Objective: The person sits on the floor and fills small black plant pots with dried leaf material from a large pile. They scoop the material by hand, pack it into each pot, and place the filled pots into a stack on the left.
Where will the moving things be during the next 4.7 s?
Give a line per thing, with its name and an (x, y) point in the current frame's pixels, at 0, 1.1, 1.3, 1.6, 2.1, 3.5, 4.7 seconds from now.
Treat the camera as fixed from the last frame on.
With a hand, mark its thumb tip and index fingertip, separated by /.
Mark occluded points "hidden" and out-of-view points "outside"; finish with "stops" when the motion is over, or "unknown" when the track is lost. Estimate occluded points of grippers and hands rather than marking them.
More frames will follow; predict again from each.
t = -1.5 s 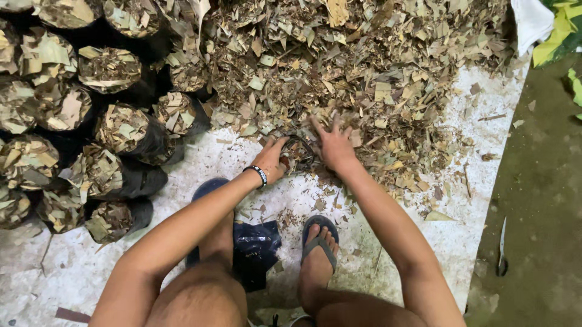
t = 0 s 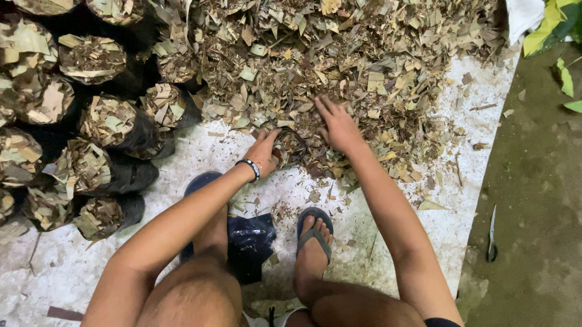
left hand: (270, 160)/(278, 128) (268, 158)/(275, 128) (268, 157)/(276, 126) (270, 156)/(277, 125) (270, 153)/(281, 126) (276, 154)/(278, 143) (271, 154)/(277, 127)
right hand: (319, 128)/(318, 99) (312, 145)/(319, 140) (326, 120)/(333, 86) (317, 137)/(308, 106) (335, 129)/(335, 111) (293, 163)/(287, 155) (272, 172)/(283, 160)

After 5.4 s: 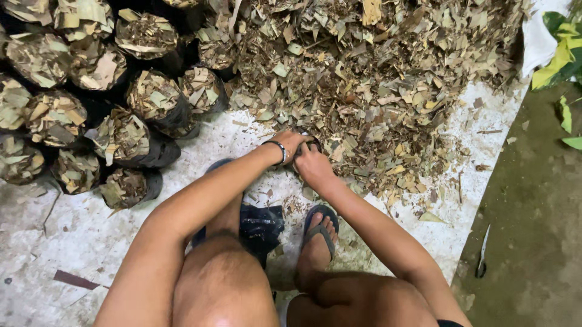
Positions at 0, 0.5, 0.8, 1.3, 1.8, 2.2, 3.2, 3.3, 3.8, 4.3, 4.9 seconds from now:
small black plastic plant pot: (306, 147) (307, 154) (306, 155) (306, 154) (300, 166) (298, 165) (297, 165) (296, 164) stops
left hand: (296, 152)/(314, 138) (293, 159)/(306, 131) (292, 163)/(309, 138) (296, 166)/(309, 138) (289, 159)/(278, 139) (286, 163)/(274, 163) (288, 158)/(277, 169) (283, 168)/(284, 167) (290, 173)/(278, 171) (291, 173)/(280, 174) (286, 169)/(284, 168)
right hand: (302, 167)/(305, 164) (311, 160)/(310, 150) (314, 161)/(310, 144) (305, 180)/(303, 154) (311, 181)/(294, 162) (315, 174)/(293, 162) (302, 174)/(303, 150) (301, 172)/(304, 148) (296, 173)/(303, 158) (292, 168)/(301, 150) (292, 171)/(300, 150)

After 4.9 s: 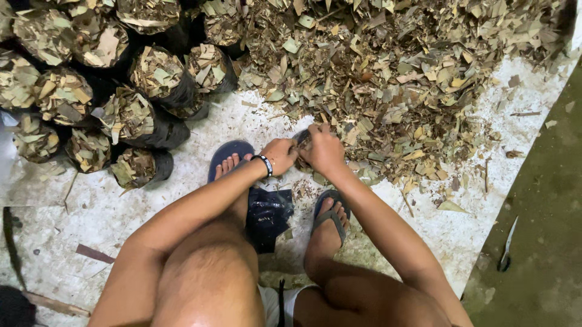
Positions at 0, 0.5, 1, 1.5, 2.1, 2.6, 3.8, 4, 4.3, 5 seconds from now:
left hand: (296, 151)/(294, 150) (295, 148)/(287, 148) (300, 135)/(299, 128) (300, 137)/(294, 133) (300, 142)/(297, 144) (293, 164)/(291, 156) (291, 142)/(287, 136) (292, 143)/(290, 137) (293, 151)/(297, 144) (292, 141)/(290, 127)
right hand: (302, 153)/(311, 131) (308, 157)/(313, 135) (314, 161)/(303, 146) (313, 162)/(298, 151) (304, 155)/(319, 118) (304, 157)/(320, 124) (314, 171)/(302, 152) (320, 162)/(304, 149) (320, 163)/(305, 149) (313, 159)/(296, 142)

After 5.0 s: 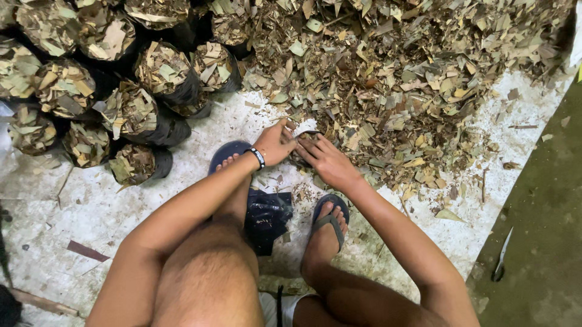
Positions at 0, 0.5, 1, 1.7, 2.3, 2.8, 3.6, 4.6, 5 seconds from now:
small black plastic plant pot: (306, 148) (307, 150) (308, 149) (314, 156) (312, 157) (311, 156) (314, 156) (312, 163) (307, 167)
left hand: (294, 142)/(292, 128) (298, 145)/(297, 143) (299, 144)/(294, 131) (307, 147)/(296, 142) (309, 137)/(313, 132) (313, 137)/(313, 132) (314, 135)/(317, 133) (321, 158)/(314, 148) (312, 159)/(310, 151)
right hand: (315, 161)/(298, 144) (322, 166)/(298, 152) (315, 170)/(302, 154) (325, 151)/(328, 142) (333, 163)/(330, 152) (325, 163)/(322, 150) (314, 172)/(320, 143) (325, 162)/(326, 161) (323, 160)/(321, 162)

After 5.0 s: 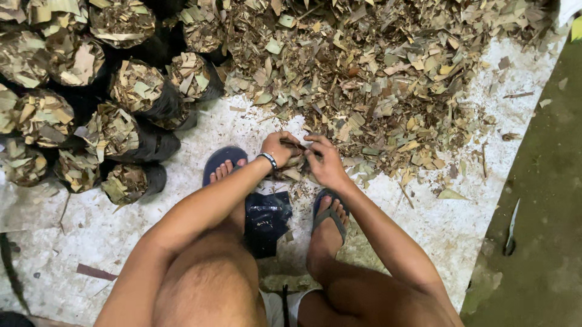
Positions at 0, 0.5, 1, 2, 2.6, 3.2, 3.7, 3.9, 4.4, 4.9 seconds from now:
left hand: (300, 151)/(298, 144) (293, 145)/(276, 145) (301, 157)/(290, 139) (297, 157)/(292, 141) (301, 154)/(295, 140) (298, 158)/(287, 139) (305, 162)/(293, 142) (305, 157)/(295, 144) (297, 156)/(293, 141) (304, 171)/(300, 140)
right hand: (308, 152)/(307, 154) (322, 162)/(319, 148) (305, 158)/(310, 149) (312, 166)/(312, 164) (312, 164)/(315, 165) (307, 165)/(307, 161) (308, 166)/(313, 155) (308, 166)/(314, 159) (307, 162)/(306, 157) (309, 171)/(305, 176)

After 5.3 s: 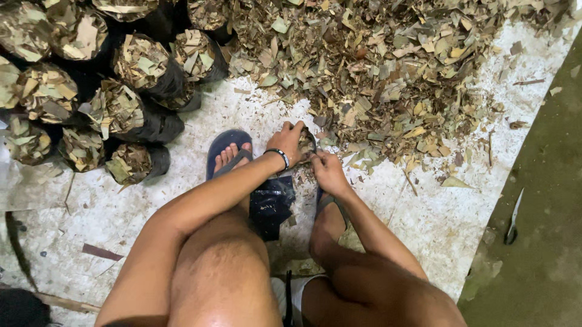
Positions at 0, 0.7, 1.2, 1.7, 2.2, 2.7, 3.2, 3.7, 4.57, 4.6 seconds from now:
small black plastic plant pot: (304, 146) (299, 135) (298, 142) (301, 140) (300, 142) (305, 150) (305, 150) (305, 149) (297, 140) (297, 140)
left hand: (304, 156)/(302, 127) (289, 136)/(276, 140) (289, 144)/(287, 150) (286, 127)/(280, 132) (284, 136)/(279, 135) (295, 145)/(295, 140) (302, 135)/(304, 129) (301, 132)/(302, 130) (285, 152)/(280, 139) (285, 153)/(280, 139)
right hand: (313, 159)/(313, 168) (292, 143)/(313, 108) (295, 156)/(311, 116) (302, 151)/(310, 124) (289, 132)/(305, 117) (298, 141)/(309, 131) (296, 144)/(308, 126) (305, 135)/(309, 132) (285, 149)/(311, 118) (285, 148)/(310, 118)

